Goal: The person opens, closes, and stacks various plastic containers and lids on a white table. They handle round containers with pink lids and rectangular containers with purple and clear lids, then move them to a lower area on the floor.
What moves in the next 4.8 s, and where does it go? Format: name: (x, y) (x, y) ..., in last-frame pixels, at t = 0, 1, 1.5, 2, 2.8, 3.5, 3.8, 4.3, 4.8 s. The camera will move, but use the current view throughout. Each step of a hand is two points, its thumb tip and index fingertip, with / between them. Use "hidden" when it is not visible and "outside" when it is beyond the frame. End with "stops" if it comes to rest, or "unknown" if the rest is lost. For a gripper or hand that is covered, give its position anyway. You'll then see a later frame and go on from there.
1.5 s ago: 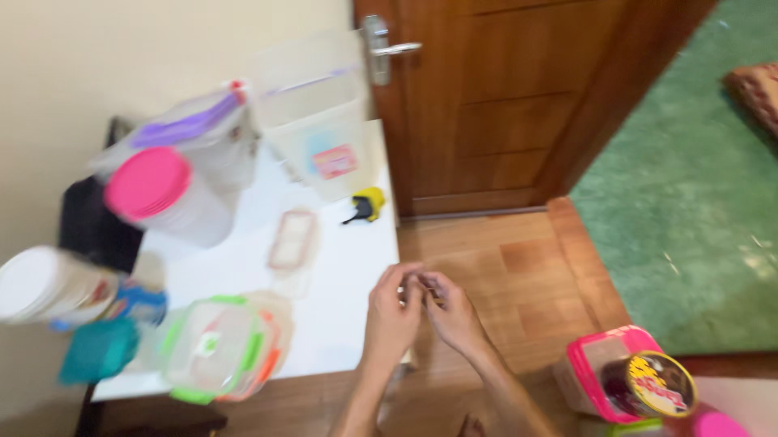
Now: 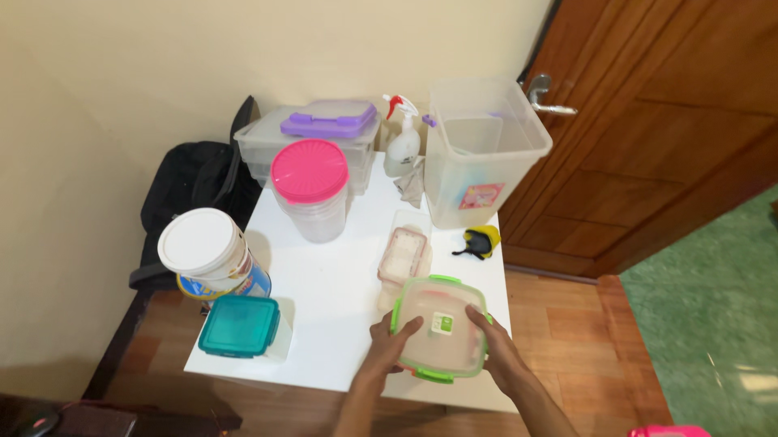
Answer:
stacked square containers with green and orange clips: (440, 328) (311, 259) (295, 255) (291, 261) (298, 262) (299, 223) (278, 200) (270, 200) (270, 200)
clear container with teal lid: (246, 328) (246, 328) (240, 308) (202, 314) (219, 315) stops
round clear ribbed container: (317, 212) (317, 212) (317, 212) (317, 212) (318, 198) (377, 213) (373, 217) (353, 239) (347, 238)
round pink lid: (309, 170) (309, 170) (309, 170) (309, 170) (312, 165) (379, 181) (373, 185) (350, 213) (349, 215)
left hand: (421, 320)/(408, 316) (308, 283)/(292, 286) (278, 325)/(209, 286) (264, 299)/(213, 278) (314, 279)/(306, 299) (315, 232)/(312, 260) (288, 210)/(289, 245) (307, 222)/(301, 231) (319, 243)/(299, 248)
right hand: (470, 309)/(467, 309) (336, 244)/(347, 249) (320, 246)/(333, 254) (327, 238)/(348, 245) (357, 201)/(352, 203) (418, 203)/(410, 211) (411, 209)/(408, 214) (399, 236)/(393, 242) (428, 249)/(446, 254)

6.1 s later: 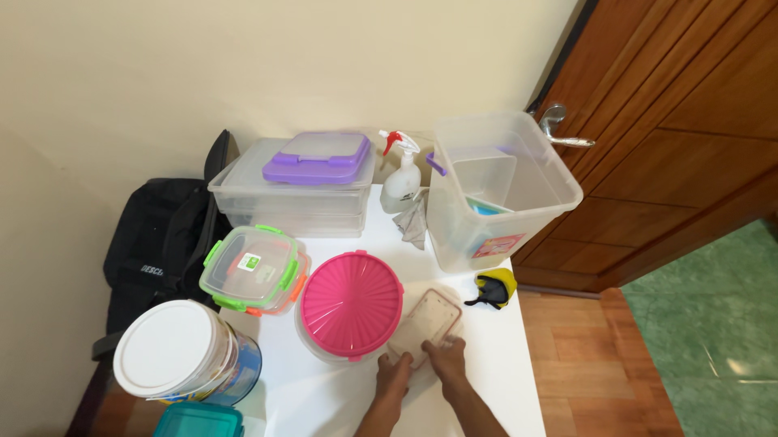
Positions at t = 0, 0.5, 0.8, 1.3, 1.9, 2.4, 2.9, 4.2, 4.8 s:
small clear rectangular container: (425, 325) (423, 327) (451, 302) (543, 143) (499, 197) (490, 202) stops
round pink lid: (351, 303) (351, 303) (351, 303) (351, 303) (351, 303) (351, 303) (348, 307) (443, 315) (429, 356)
left hand: (408, 357)/(394, 355) (403, 360)/(400, 358) (434, 343)/(437, 342) (470, 278)/(462, 261) (463, 279)/(456, 265) (403, 317)/(403, 306) (329, 342)/(303, 335) (365, 360)/(338, 348) (319, 339)/(303, 346)
right hand: (424, 344)/(448, 339) (423, 335)/(446, 330) (458, 323)/(476, 300) (560, 168)/(575, 136) (512, 195)/(508, 180) (416, 269)/(414, 263) (385, 281)/(389, 275) (471, 299)/(468, 293) (408, 281)/(411, 275)

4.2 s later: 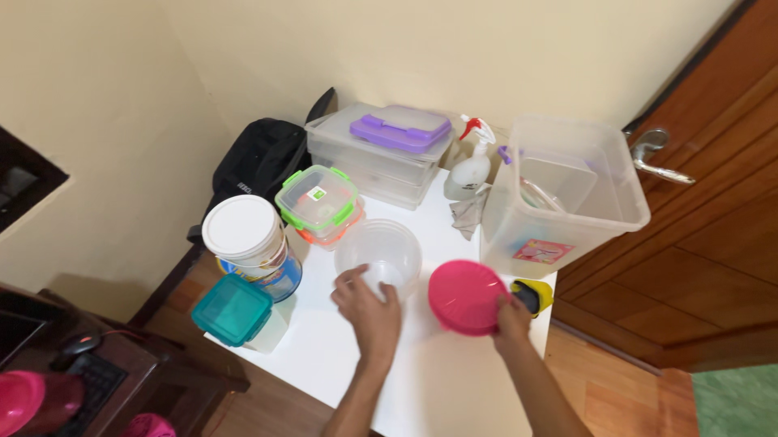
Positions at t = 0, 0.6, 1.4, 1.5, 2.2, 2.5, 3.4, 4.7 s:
round clear ribbed container: (378, 261) (381, 271) (381, 286) (381, 286) (385, 256) (358, 265) stops
round clear ribbed container: hidden (385, 252) (405, 218) (431, 216) (521, 315) stops
round clear ribbed container: hidden hidden hidden hidden hidden hidden (389, 197) (428, 227)
round pink lid: (468, 296) (438, 311) stops
left hand: (384, 289)/(366, 272) (354, 265)/(340, 267) (365, 224)/(350, 233) (391, 216)/(375, 234) (392, 269)/(378, 257) (355, 273)/(330, 259) (324, 217)/(329, 225) (330, 259)/(323, 273)
right hand: (501, 294)/(501, 289) (445, 251)/(450, 249) (445, 214)/(452, 210) (474, 213)/(480, 209) (556, 315)/(569, 307) (500, 270)/(509, 265) (432, 202)/(438, 208) (392, 242)/(397, 257)

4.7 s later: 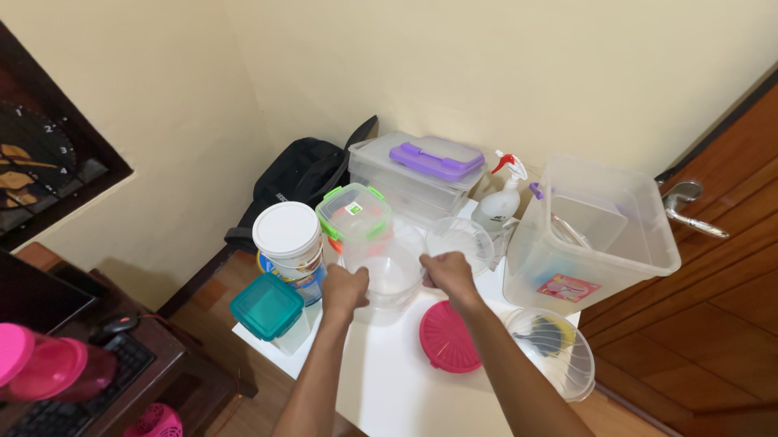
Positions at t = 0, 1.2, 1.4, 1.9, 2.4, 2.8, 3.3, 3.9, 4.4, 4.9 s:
round clear ribbed container: (384, 256) (401, 375) (400, 375) (398, 372) (398, 379) (401, 382) (367, 386) stops
round pink lid: (453, 336) (453, 336) (454, 323) (406, 346) (405, 358) (407, 366) (400, 373) (390, 371) (369, 380) (369, 380)
round pink lid: hidden hidden hidden (444, 331) (444, 331) (444, 331) (444, 331) (444, 331) (446, 328) (392, 292)
left hand: (363, 270)/(354, 284) (363, 370)/(350, 363) (359, 361)/(352, 354) (364, 353)/(366, 351) (366, 349)/(366, 353) (370, 326)/(366, 349) (388, 341)/(382, 323) (429, 407)/(418, 335) (415, 392)/(396, 338) (352, 299)/(335, 288)
right hand: (423, 260)/(426, 275) (448, 365)/(443, 359) (444, 356)/(443, 351) (396, 394)/(393, 383) (419, 348)/(426, 339) (453, 334)/(449, 349) (433, 329)/(435, 331) (450, 329)/(445, 323) (438, 357)/(436, 350) (393, 327)/(390, 322)

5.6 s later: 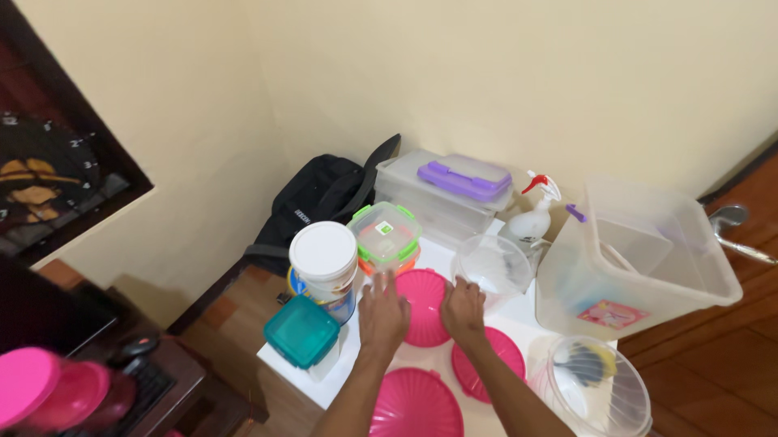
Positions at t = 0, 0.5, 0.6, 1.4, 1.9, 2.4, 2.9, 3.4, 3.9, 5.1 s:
round clear ribbed container: (590, 387) (590, 387) (590, 387) (590, 387) (590, 387) (590, 387) (572, 393) (560, 398) (566, 402) (566, 402)
round pink lid: (489, 364) (489, 364) (489, 364) (489, 364) (484, 330) (601, 357) (593, 377) (561, 389) (573, 393) (579, 393)
left hand: (405, 301)/(387, 273) (434, 317)/(411, 280) (429, 315)/(411, 278) (450, 326)/(417, 276) (462, 333)/(455, 309) (515, 353)/(512, 354) (533, 363)/(531, 369) (568, 344)/(544, 339) (590, 360)/(596, 331) (473, 357)/(476, 344)
right hand: (449, 285)/(455, 281) (456, 290)/(454, 299) (442, 289)/(446, 277) (468, 386)/(489, 349) (495, 359)/(499, 355) (587, 409)/(591, 401) (589, 419)/(587, 413) (616, 384)/(616, 392) (594, 364)/(601, 336) (460, 381)/(461, 373)

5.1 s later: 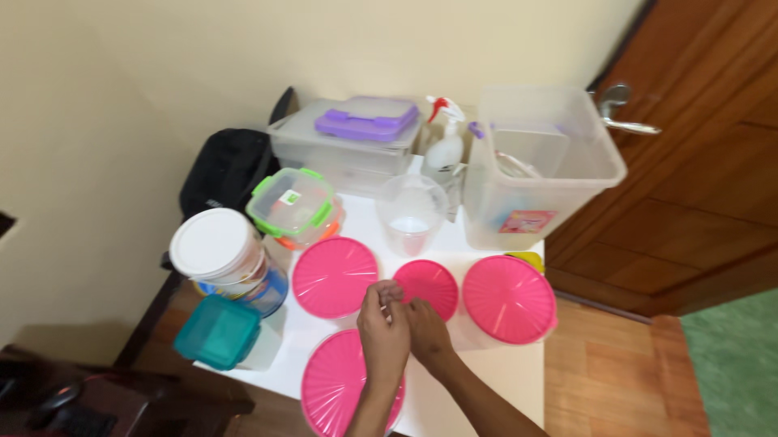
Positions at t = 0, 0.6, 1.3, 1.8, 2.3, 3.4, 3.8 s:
round clear ribbed container: (412, 214) (412, 214) (412, 214) (412, 214) (412, 248) (398, 247) (398, 247)
round pink lid: (424, 290) (405, 290) (404, 203) (409, 208) (412, 234) (406, 237) (408, 228)
left hand: (392, 300)/(393, 287) (353, 315)/(356, 305) (354, 306)/(354, 292) (366, 298)/(366, 283) (384, 246)/(372, 224) (424, 231)/(402, 197) (410, 218)/(391, 194)
right hand: (400, 323)/(400, 315) (382, 309)/(392, 307) (389, 235)/(393, 229) (393, 246)/(393, 233) (442, 205)/(449, 199) (446, 209)/(444, 223) (412, 221)/(405, 194)

